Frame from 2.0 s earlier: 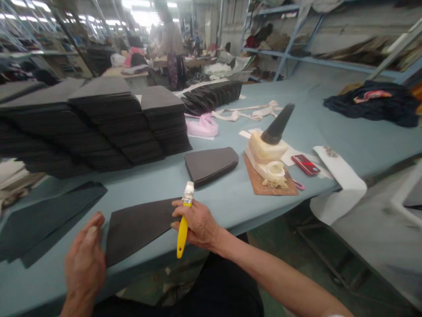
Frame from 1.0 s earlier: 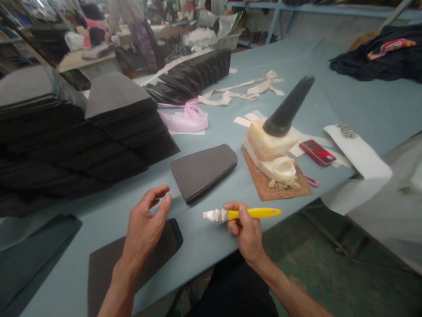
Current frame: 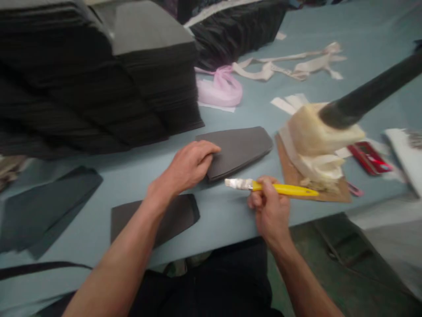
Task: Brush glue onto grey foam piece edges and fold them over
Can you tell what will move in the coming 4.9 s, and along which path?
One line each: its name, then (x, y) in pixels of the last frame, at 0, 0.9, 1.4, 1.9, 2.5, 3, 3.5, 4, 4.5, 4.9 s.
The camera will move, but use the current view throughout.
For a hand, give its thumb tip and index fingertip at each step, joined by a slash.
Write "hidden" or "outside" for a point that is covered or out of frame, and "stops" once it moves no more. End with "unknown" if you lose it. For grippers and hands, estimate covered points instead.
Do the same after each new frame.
yellow-handled glue brush: (269, 188) (265, 198) (263, 202) (134, 254) (125, 230) (132, 223) (150, 215) (195, 206) (204, 202) (207, 202)
dark tapered fabric sheet: (43, 204) (38, 212) (13, 222) (36, 269) (50, 281) (71, 268) (60, 281) (98, 268) (115, 254) (115, 253)
left hand: (211, 157)/(222, 155) (90, 197)/(84, 195) (42, 211)/(56, 207) (86, 258)/(92, 249) (76, 263)/(74, 253) (83, 255)/(85, 254) (80, 258)/(82, 244) (115, 249)/(124, 232) (121, 245)/(133, 231) (122, 244)/(134, 230)
right hand: (267, 178)/(262, 185) (252, 189)/(257, 192) (249, 194)/(257, 195) (101, 262)/(114, 249) (109, 241)/(117, 232) (118, 234)/(123, 227) (138, 224)/(143, 221) (182, 214)/(188, 212) (189, 209)/(197, 208) (192, 208)/(201, 206)

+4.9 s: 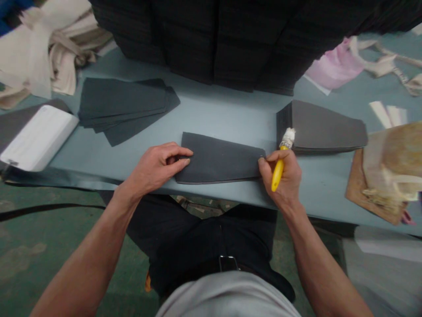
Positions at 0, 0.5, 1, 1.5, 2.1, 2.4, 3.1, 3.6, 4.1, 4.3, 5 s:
yellow-handled glue brush: (282, 160) (283, 160) (282, 160) (281, 158) (277, 158) (277, 158) (275, 159) (278, 160) (233, 151) (222, 151) (242, 155)
dark tapered fabric sheet: (220, 158) (221, 159) (218, 159) (214, 158) (213, 159) (214, 159) (214, 160) (215, 160) (213, 160) (209, 159) (214, 159)
left hand: (189, 161)/(193, 157) (190, 162)/(194, 159) (190, 162)/(193, 158) (191, 160)/(191, 156) (190, 159)/(190, 155) (190, 159)/(190, 154) (190, 159)/(188, 153) stops
right hand: (260, 161)/(269, 162) (261, 161)/(270, 163) (260, 162)/(268, 163) (264, 163)/(266, 164) (263, 165)/(263, 166) (263, 165)/(264, 166) (263, 166)/(260, 167) (266, 168)/(261, 170) (214, 165)/(217, 156) (203, 169)/(206, 155) (220, 172)/(225, 158)

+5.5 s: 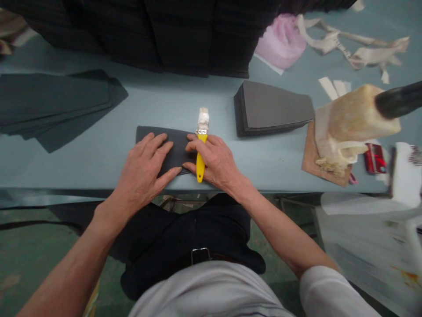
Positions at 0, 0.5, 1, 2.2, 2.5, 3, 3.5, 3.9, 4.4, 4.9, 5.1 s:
yellow-handled glue brush: (202, 145) (201, 145) (264, 170) (317, 120) (320, 117) (317, 114) (310, 120) (305, 128) (309, 130) (295, 133) (301, 132)
dark tapered fabric sheet: (177, 151) (175, 152) (194, 143) stops
left hand: (177, 169)/(174, 145) (159, 168)/(155, 146) (176, 147)/(175, 128) (250, 106)/(249, 100) (250, 105)/(247, 100) (250, 109)/(246, 101) stops
right hand: (183, 165)/(186, 151) (187, 162)/(185, 154) (248, 178)/(234, 158) (317, 107)/(302, 117) (318, 105)/(298, 115) (313, 102)/(292, 117) (306, 108)/(291, 120) (292, 117)/(283, 127) (300, 116)/(290, 127) (281, 120)/(275, 128) (289, 119)/(283, 127)

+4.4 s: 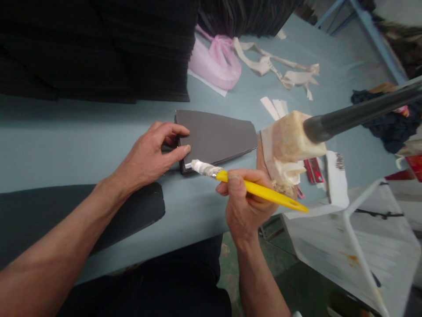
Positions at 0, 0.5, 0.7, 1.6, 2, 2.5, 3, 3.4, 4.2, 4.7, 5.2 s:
yellow-handled glue brush: (245, 185) (235, 181) (241, 180) (264, 168) (272, 155) (279, 134) (288, 126) (296, 120) (299, 145) (304, 139) (303, 139)
right hand: (233, 169)/(227, 177) (217, 169)/(214, 174) (226, 166)/(223, 172) (252, 153)/(246, 164) (263, 139)/(255, 154) (267, 121)/(269, 151) (277, 115)/(282, 142) (285, 111)/(293, 139) (290, 135)/(283, 144) (294, 129)/(288, 139) (291, 127)/(285, 142)

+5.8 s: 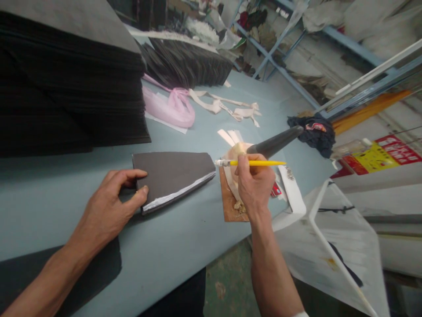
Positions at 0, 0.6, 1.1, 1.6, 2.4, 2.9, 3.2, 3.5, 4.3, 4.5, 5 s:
yellow-handled glue brush: (249, 163) (233, 154) (231, 153) (228, 151) (221, 148) (218, 145) (217, 147) (207, 144) (157, 144) (162, 144) (165, 142)
right hand: (240, 154)/(239, 163) (225, 145)/(224, 151) (223, 143)/(222, 151) (222, 142)/(220, 151) (213, 139)/(212, 149) (210, 135)/(208, 146) (210, 138)/(210, 149) (196, 132)/(197, 145) (137, 135)/(146, 148) (147, 137)/(153, 149) (149, 133)/(152, 146)

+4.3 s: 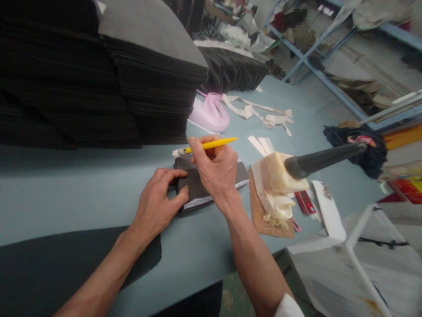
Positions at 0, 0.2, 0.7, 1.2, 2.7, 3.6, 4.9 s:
yellow-handled glue brush: (204, 146) (207, 147) (209, 144) (213, 145) (236, 149) (261, 155) (259, 150)
right hand: (190, 136)/(192, 149) (195, 139)/(197, 150) (196, 135)/(196, 147) (203, 138)/(201, 148) (227, 141)/(225, 152) (252, 144)/(250, 156) (249, 140)/(244, 157)

